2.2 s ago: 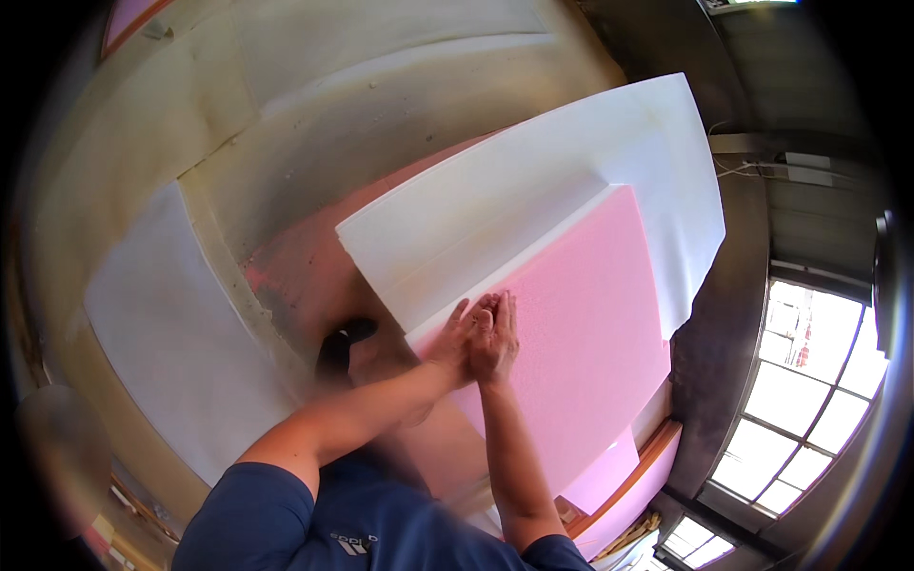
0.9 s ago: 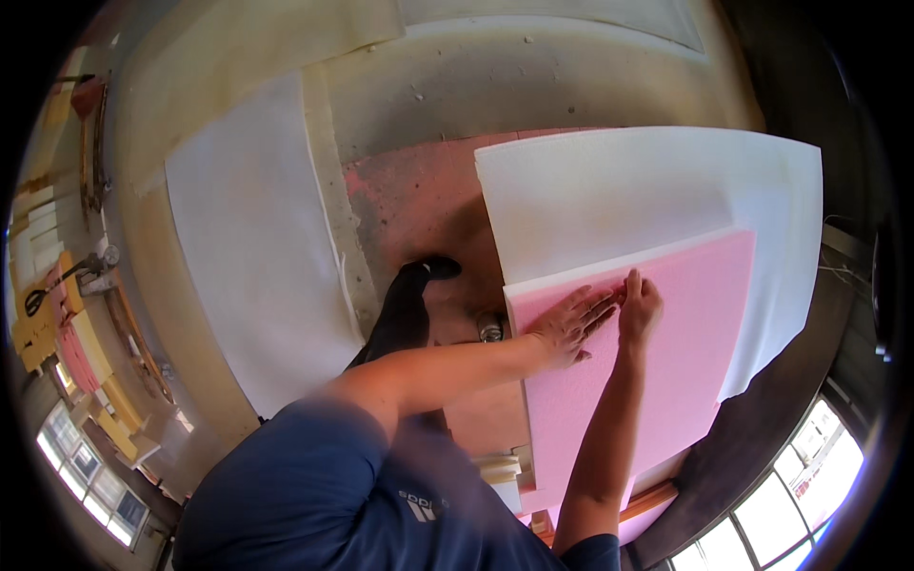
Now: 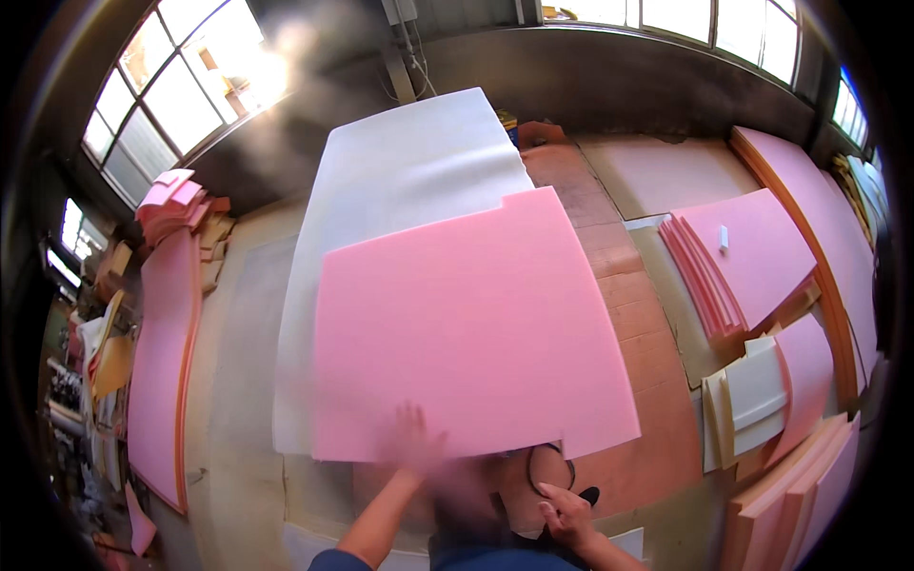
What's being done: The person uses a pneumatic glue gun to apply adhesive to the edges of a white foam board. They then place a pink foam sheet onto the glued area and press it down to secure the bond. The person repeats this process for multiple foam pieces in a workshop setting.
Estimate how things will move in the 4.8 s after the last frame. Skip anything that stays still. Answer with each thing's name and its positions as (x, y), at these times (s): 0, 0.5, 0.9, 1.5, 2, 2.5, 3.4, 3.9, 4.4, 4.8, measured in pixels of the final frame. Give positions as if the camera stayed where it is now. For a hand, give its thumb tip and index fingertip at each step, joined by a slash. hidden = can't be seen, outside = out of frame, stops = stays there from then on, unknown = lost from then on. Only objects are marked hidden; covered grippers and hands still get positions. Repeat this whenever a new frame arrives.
pink notched foam sheet: (457, 331) (457, 331) (457, 331) (457, 338) (443, 397) (452, 347) (460, 361) (457, 369) (447, 372) (425, 360)
left hand: (445, 433)/(414, 405) (502, 386)/(462, 378) unknown
right hand: (541, 503)/(544, 486) (721, 482)/(713, 480) (721, 395)/(715, 393) (548, 293)/(553, 292) (549, 301)/(554, 288) (539, 261)/(546, 252) (541, 262)/(532, 258) (540, 270)/(534, 268) (543, 268)/(540, 251) (549, 324)/(522, 304)

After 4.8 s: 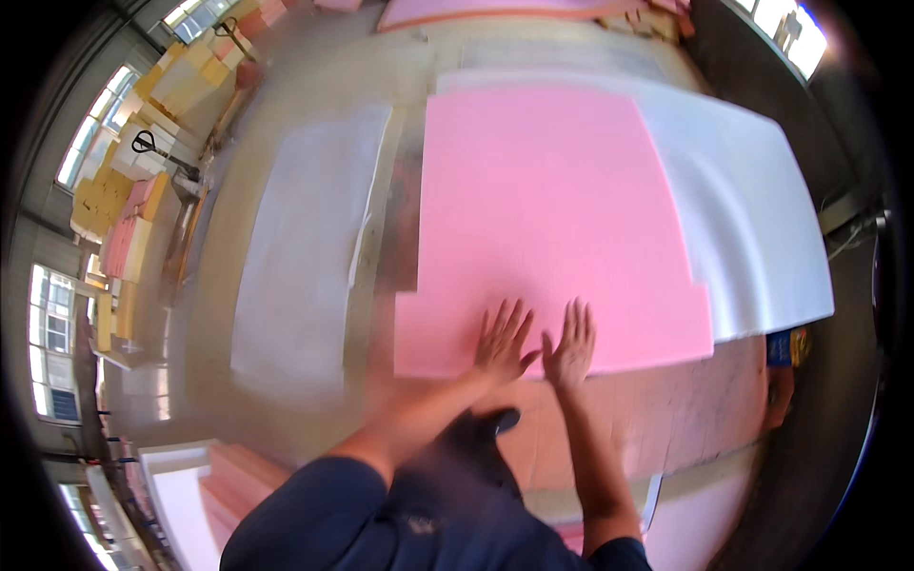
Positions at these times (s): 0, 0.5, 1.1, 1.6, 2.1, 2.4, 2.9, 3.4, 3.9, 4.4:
left hand: (536, 350)/(526, 308) (547, 248)/(526, 215) (547, 253)/(527, 225) (545, 253)/(524, 224) (543, 252)/(521, 221) (546, 249)/(523, 215) (559, 317)/(538, 280) (565, 363)/(547, 326) (417, 320)/(410, 331) (437, 320)/(446, 329)
right hand: (547, 333)/(574, 305) (549, 285)/(571, 255) (494, 113)/(511, 97) (478, 118)/(493, 96) (472, 158)/(475, 130) (488, 178)/(487, 149) (523, 232)/(526, 201) (545, 316)/(549, 280) (447, 343)/(438, 302) (439, 326)/(436, 281)

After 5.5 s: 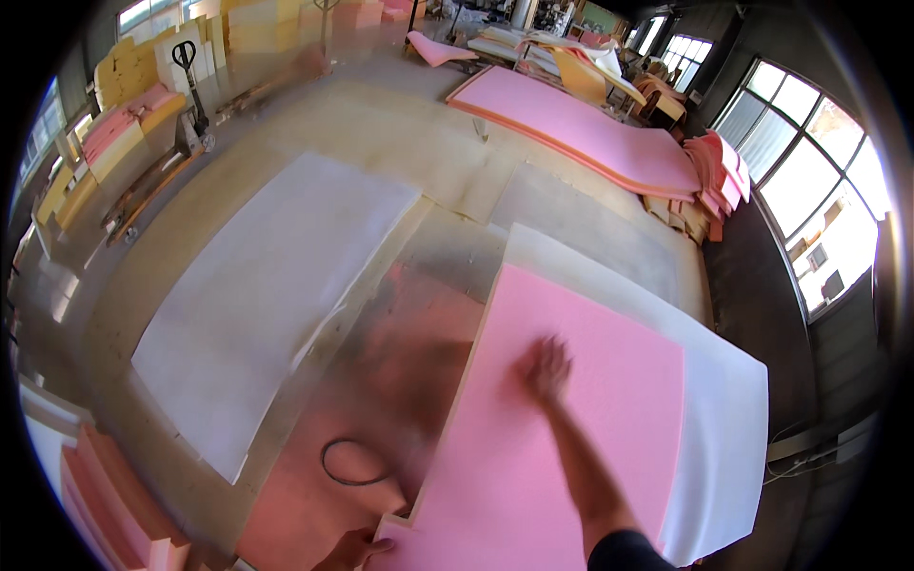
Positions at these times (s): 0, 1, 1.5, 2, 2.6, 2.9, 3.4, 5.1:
metal and green glue spray gun with hose: (402, 447) (402, 447) (402, 447) (402, 447) (402, 447) (402, 447) (407, 441) outside
left hand: (388, 546)/(385, 540) (364, 531)/(349, 504) (482, 565)/(491, 543) outside (321, 537)/(313, 536) (395, 470)/(390, 466) (430, 456)/(408, 446) outside
right hand: (518, 366)/(543, 341) outside outside outside (560, 533)/(590, 514) (558, 540)/(590, 519) (560, 548)/(594, 527) outside

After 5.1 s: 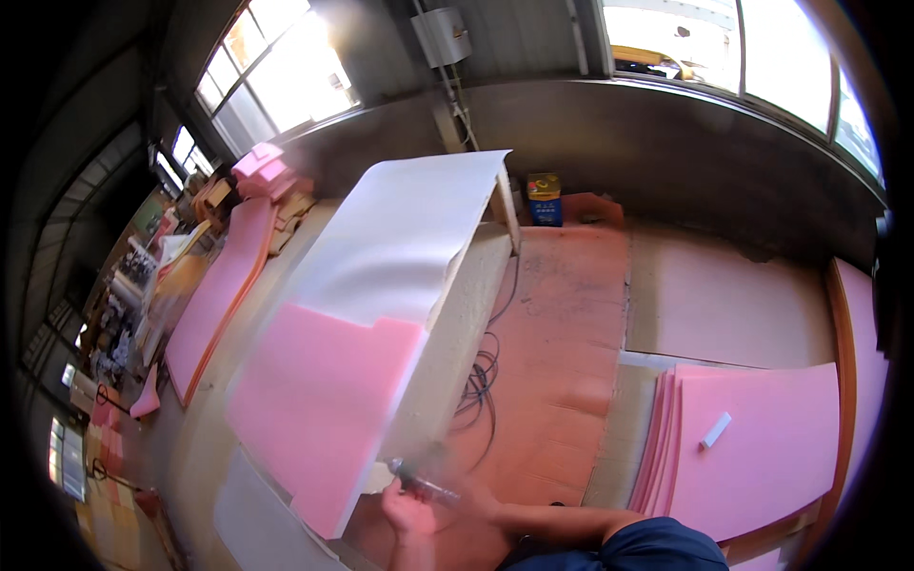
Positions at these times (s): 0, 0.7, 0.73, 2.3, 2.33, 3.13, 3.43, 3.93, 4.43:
pink notched foam sheet: (317, 407) (317, 407) (317, 407) (274, 451) (273, 455) (294, 456) (278, 451) (252, 448) (258, 467)
metal and green glue spray gun with hose: (414, 482) (662, 169) (674, 160) (382, 196) (377, 200) (356, 246) (362, 243) (365, 248) (355, 252)
left hand: (392, 481)/(406, 469) (489, 402)/(474, 372) (475, 405)/(457, 381) (302, 529)/(303, 528) (305, 532)/(305, 530) (323, 533)/(309, 546) (313, 487)/(295, 487) (298, 451)/(282, 437) (321, 456)/(297, 460)
right hand: (438, 499)/(437, 479) (675, 184)/(673, 200) (684, 172)/(682, 188) (395, 182)/(401, 191) (390, 185)/(396, 194) (359, 225)/(356, 222) (369, 229)/(370, 232) (372, 242)/(381, 246) (362, 243)/(364, 241)

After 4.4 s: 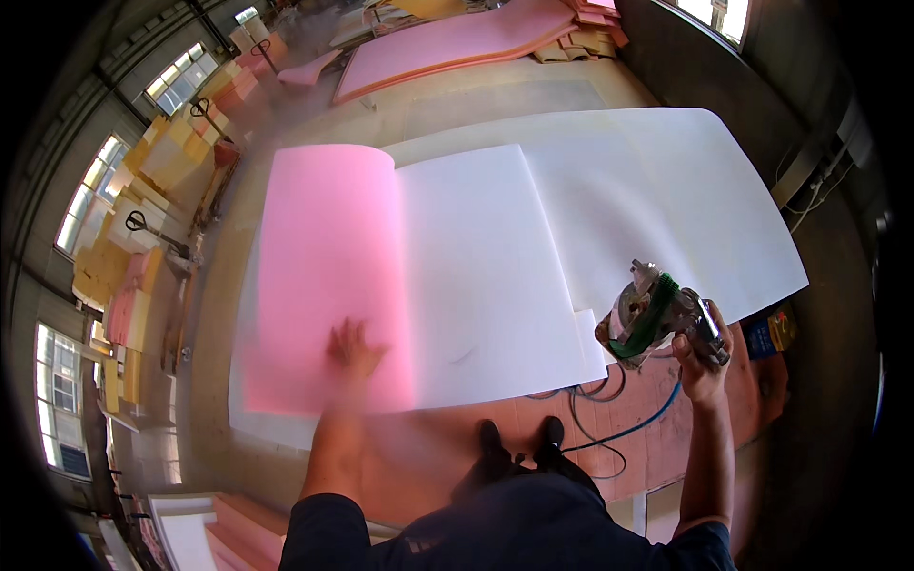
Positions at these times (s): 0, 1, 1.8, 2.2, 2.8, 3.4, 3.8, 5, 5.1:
pink notched foam sheet: (328, 271) (352, 293) (350, 286) (351, 289) (361, 264) (361, 229) (363, 210) (363, 186) (365, 184)
metal and green glue spray gun with hose: (657, 317) (605, 293) (576, 281) (578, 275) (584, 288) (587, 292) (588, 297) (576, 212) (565, 193)
left hand: (388, 346)/(365, 321) (381, 350)/(360, 335) (374, 374)/(346, 364) (376, 372)/(347, 366) (383, 354)/(355, 345) (372, 309)/(351, 301) (375, 289)/(353, 283) (399, 272)/(365, 267) (400, 273)/(366, 267)
right hand: (676, 336)/(678, 322) (627, 299)/(619, 297) (584, 271)/(588, 286) (589, 263)/(595, 280) (594, 274)/(598, 289) (596, 293)/(599, 292) (598, 300)/(609, 303) (585, 213)/(588, 220) (574, 189)/(577, 195)

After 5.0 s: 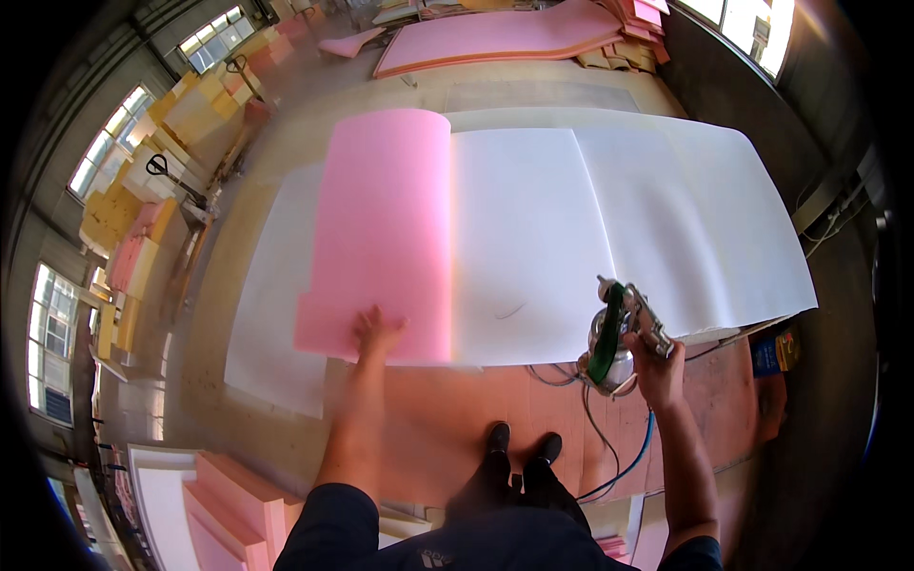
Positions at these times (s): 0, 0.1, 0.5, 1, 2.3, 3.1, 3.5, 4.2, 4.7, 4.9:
pink notched foam sheet: (383, 236) (385, 234) (381, 236) (375, 238) hidden (350, 187) (351, 171) (347, 165) (350, 158) (352, 155)
metal and green glue spray gun with hose: (621, 335) (617, 311) (607, 284) (613, 282) (635, 280) (636, 295) (634, 301) (634, 302) (636, 315) (631, 305)
right hand: (630, 341)/(631, 347) (628, 311)/(628, 317) (619, 278)/(621, 286) (627, 275)/(628, 282) (650, 272)/(652, 280) (646, 295)/(651, 300) (645, 304)/(650, 310) (643, 306)/(648, 312) (644, 324)/(649, 330) (640, 314)/(645, 318)

